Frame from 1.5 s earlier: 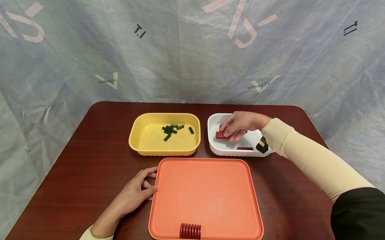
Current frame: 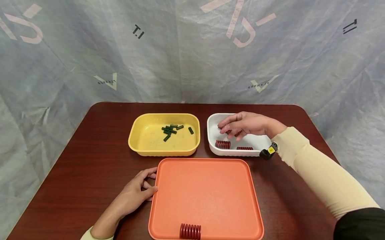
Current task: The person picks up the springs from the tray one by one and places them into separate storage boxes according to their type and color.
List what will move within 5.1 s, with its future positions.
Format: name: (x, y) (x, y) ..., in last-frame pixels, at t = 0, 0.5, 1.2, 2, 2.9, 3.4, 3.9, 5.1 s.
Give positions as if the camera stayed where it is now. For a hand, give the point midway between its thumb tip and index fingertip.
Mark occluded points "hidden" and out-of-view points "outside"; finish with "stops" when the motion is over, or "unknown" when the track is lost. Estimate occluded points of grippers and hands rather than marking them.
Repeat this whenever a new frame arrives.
red coil spring: (191, 231) (191, 231) (191, 231) (191, 231) (191, 231) (191, 232) (192, 232) (203, 187)
right hand: (224, 129) (221, 139) (211, 167) (200, 207) (195, 227) (197, 235) (197, 234) (205, 184)

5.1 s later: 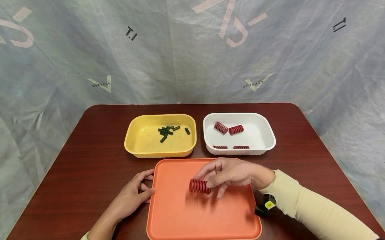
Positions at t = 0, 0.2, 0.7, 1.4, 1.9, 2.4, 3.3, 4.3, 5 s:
red coil spring: (200, 187) (204, 175) (210, 150) (216, 130) (217, 129) (218, 133) (219, 136) (220, 143) (220, 143)
right hand: (202, 183) (206, 172) (212, 148) (218, 128) (219, 126) (220, 130) (223, 130) (226, 130) (228, 139)

